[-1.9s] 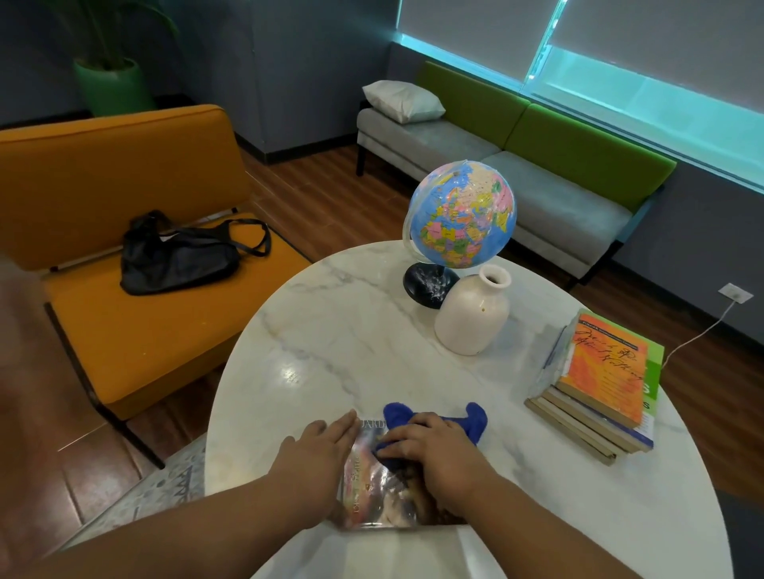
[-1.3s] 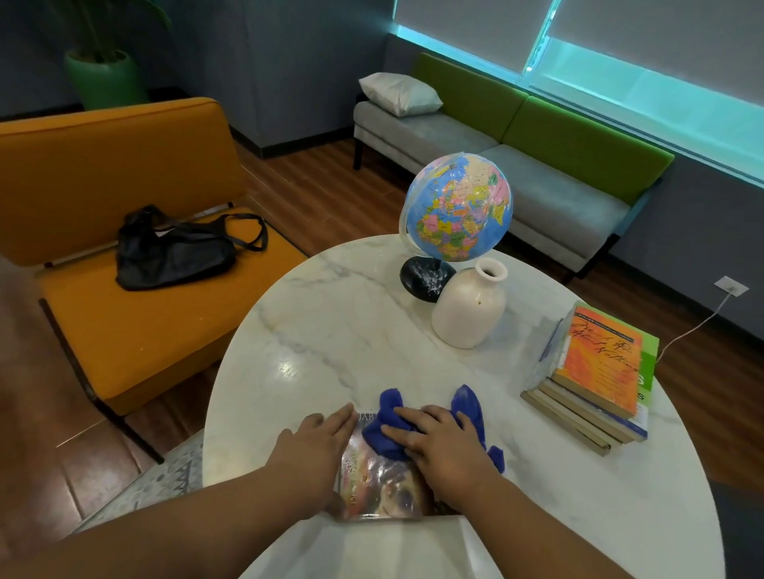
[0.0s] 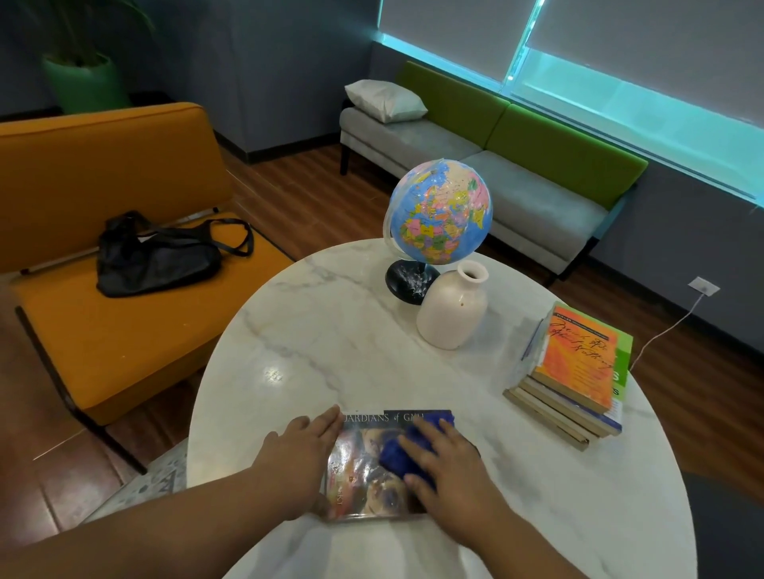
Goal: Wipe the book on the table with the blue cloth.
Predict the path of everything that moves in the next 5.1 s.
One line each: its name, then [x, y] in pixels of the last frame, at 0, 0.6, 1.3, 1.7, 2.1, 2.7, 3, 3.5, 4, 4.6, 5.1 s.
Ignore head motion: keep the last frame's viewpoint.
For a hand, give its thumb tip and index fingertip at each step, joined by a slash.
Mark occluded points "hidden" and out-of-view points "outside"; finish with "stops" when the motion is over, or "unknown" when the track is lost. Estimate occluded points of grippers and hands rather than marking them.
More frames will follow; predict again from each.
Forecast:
blue cloth: [408, 451] [434, 459] [382, 490] [393, 498] [391, 490] [387, 475] [390, 476] [370, 477] [372, 464] [362, 497] [355, 505]
right hand: [407, 472]/[397, 438] [441, 504]/[423, 459] [389, 547]/[369, 507] [401, 561]/[378, 514] [396, 540]/[376, 506] [392, 537]/[367, 493] [404, 571]/[368, 506] [380, 501]/[357, 473] [372, 479]/[357, 451] [368, 511]/[347, 486] [348, 515]/[343, 494]

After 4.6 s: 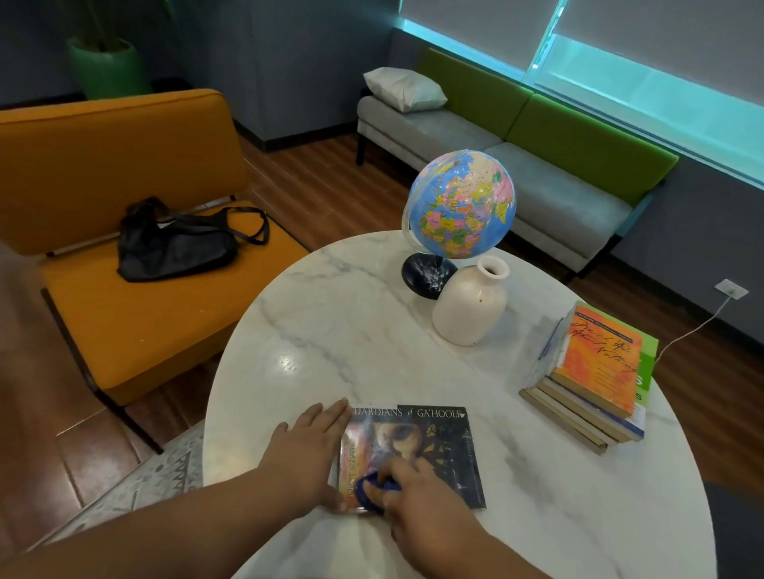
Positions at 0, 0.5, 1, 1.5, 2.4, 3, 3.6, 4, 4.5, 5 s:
blue cloth: [375, 489] [367, 497] [366, 491] [363, 456] [356, 436] [359, 463] [362, 479] [404, 431] [451, 473] [453, 417]
left hand: [348, 496]/[350, 400] [349, 497]/[351, 398] [353, 500]/[351, 398] [350, 495]/[349, 398] [350, 494]/[349, 398] [349, 493]/[348, 398] [351, 495]/[348, 397] [343, 517]/[347, 400] [354, 497]/[347, 397] [354, 494]/[335, 394]
right hand: [380, 504]/[359, 478] [361, 507]/[356, 486] [369, 503]/[349, 482] [365, 477]/[346, 445] [352, 473]/[337, 426] [368, 489]/[342, 449] [367, 504]/[343, 474] [402, 455]/[386, 412] [443, 510]/[421, 473] [454, 432]/[447, 395]

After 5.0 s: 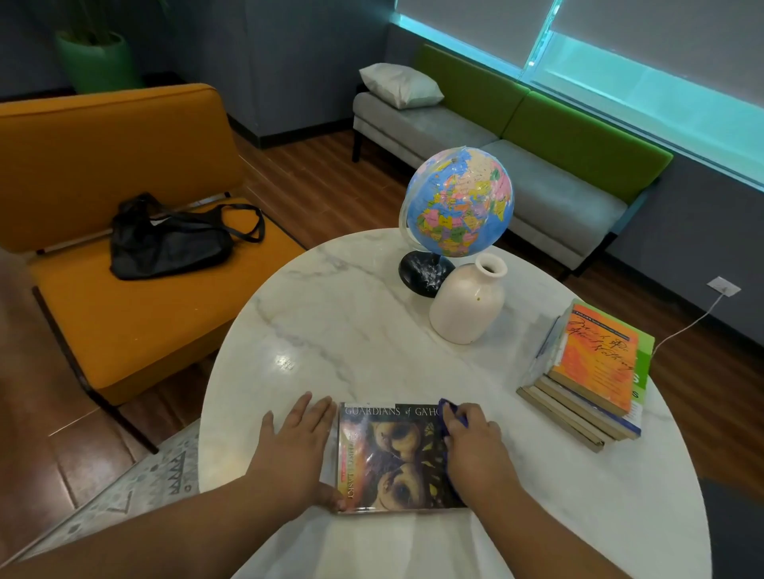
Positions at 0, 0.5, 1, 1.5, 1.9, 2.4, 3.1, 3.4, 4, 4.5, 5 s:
Guardians of Ga'Hoole paperback book: [405, 457] [405, 457] [405, 457] [402, 458] [404, 463] [436, 400] [396, 436] stops
blue cloth: [450, 415] [361, 410] [348, 422] [419, 447] [454, 488] [515, 431] [430, 449] [401, 438] [447, 399] [448, 402] [380, 392]
left hand: [351, 494]/[332, 394] [349, 490]/[327, 397] [348, 488]/[327, 397] [351, 473]/[339, 386] [353, 455]/[346, 399] [371, 400]/[371, 398] [348, 460]/[351, 454] [342, 465]/[349, 456] [331, 461]/[348, 451] [334, 461]/[349, 447] [339, 463]/[351, 450]
right hand: [452, 431]/[445, 393] [369, 441]/[352, 395] [354, 459]/[337, 408] [420, 468]/[403, 421] [454, 503]/[431, 454] [534, 412]/[532, 379] [431, 453]/[431, 435] [392, 447]/[389, 434] [450, 417]/[438, 380] [449, 429]/[442, 394] [387, 417]/[375, 378]

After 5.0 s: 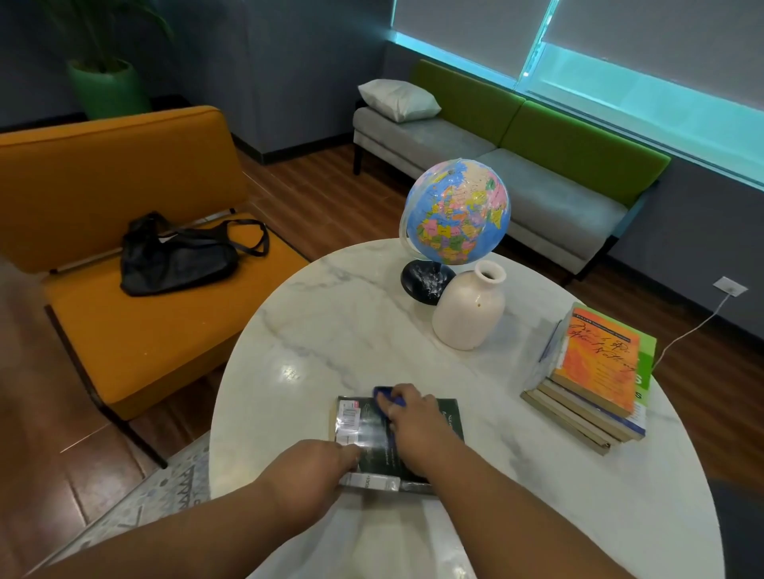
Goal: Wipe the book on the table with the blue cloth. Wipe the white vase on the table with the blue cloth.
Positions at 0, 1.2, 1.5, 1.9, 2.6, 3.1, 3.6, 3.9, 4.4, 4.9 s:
Guardians of Ga'Hoole paperback book: [400, 444] [399, 455] [397, 455] [399, 455] [414, 418] [431, 340] [515, 333] [614, 331] [614, 357] [612, 357]
blue cloth: [386, 400] [357, 447] [353, 427] [374, 395] [503, 455] [474, 499] [512, 479] [609, 441] [618, 456] [609, 460]
left hand: [346, 470]/[358, 457] [338, 492]/[365, 461] [337, 495]/[363, 467] [337, 490]/[360, 462] [337, 406]/[365, 384] [364, 355]/[375, 340] [424, 375]/[436, 360] [388, 396]/[397, 392] [342, 408]/[348, 409] [356, 404]/[362, 401]
right hand: [393, 424]/[380, 385] [361, 471]/[355, 455] [350, 450]/[345, 431] [382, 434]/[368, 385] [519, 409]/[503, 397] [460, 410]/[454, 400] [533, 404]/[539, 379] [640, 385]/[634, 371] [641, 416]/[640, 409] [654, 410]/[638, 430]

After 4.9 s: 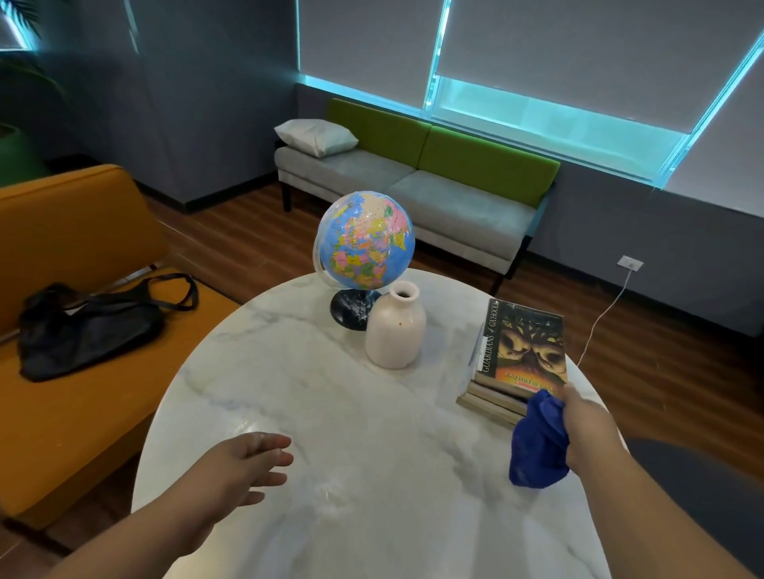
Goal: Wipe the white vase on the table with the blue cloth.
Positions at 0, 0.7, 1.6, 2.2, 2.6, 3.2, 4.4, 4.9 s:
blue cloth: [538, 444] [460, 450] [452, 503] [395, 460] [390, 460] [341, 446] [366, 435] [406, 481]
white ceramic vase: [395, 328] [399, 308] [362, 374] [275, 455] [276, 455] [264, 477] [285, 465] [280, 469]
left hand: [282, 450]/[291, 445] [394, 291]/[423, 267] [331, 376]/[324, 349] [266, 452]/[260, 419] [267, 465]/[262, 430] [290, 461]/[288, 422] [312, 451]/[306, 410] [294, 459]/[292, 418]
right hand: [565, 389]/[558, 410] [466, 388]/[460, 394] [457, 435]/[451, 446] [397, 430]/[385, 420] [389, 430]/[382, 423] [340, 438]/[327, 422] [357, 418]/[350, 418] [391, 444]/[381, 438]

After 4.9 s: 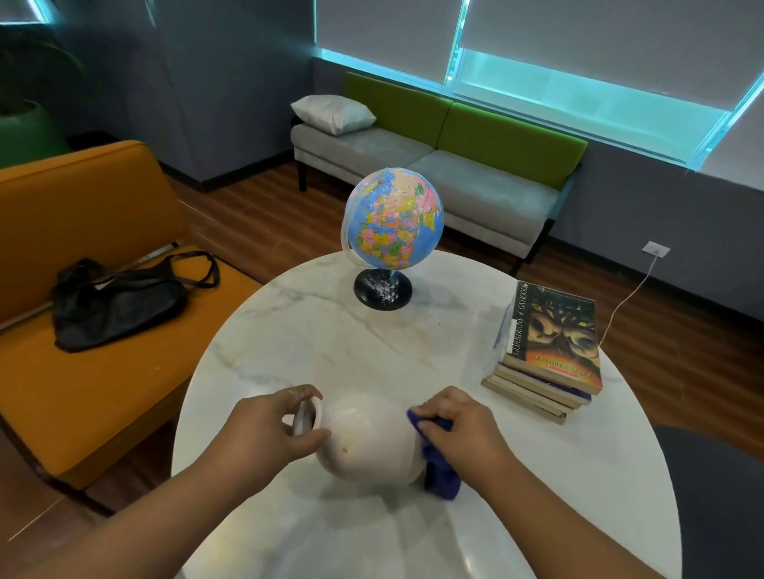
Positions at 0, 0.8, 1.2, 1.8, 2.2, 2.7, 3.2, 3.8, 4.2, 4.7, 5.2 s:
blue cloth: [437, 457] [395, 429] [358, 413] [367, 406] [372, 405] [372, 405] [419, 440] [413, 471] [388, 448] [399, 441] [405, 433]
white ceramic vase: [364, 437] [354, 434] [352, 435] [361, 433] [360, 432] [358, 427] [356, 426] [350, 423] [343, 421] [348, 421] [352, 421]
left hand: [330, 432]/[326, 393] [325, 443]/[318, 412] [340, 431]/[323, 403] [356, 425]/[338, 394] [354, 420]/[335, 381] [360, 418]/[329, 384] [328, 424]/[310, 420] [313, 422]/[297, 411] [319, 417]/[304, 407] [319, 419]/[302, 413] [326, 417]/[310, 415]
right hand: [422, 422]/[412, 416] [387, 420]/[375, 404] [367, 411]/[344, 401] [369, 398]/[352, 391] [378, 406]/[360, 399] [368, 421]/[355, 417] [407, 411]/[391, 404] [411, 430]/[405, 422] [385, 419]/[374, 408] [393, 409]/[383, 395] [398, 397]/[390, 377]

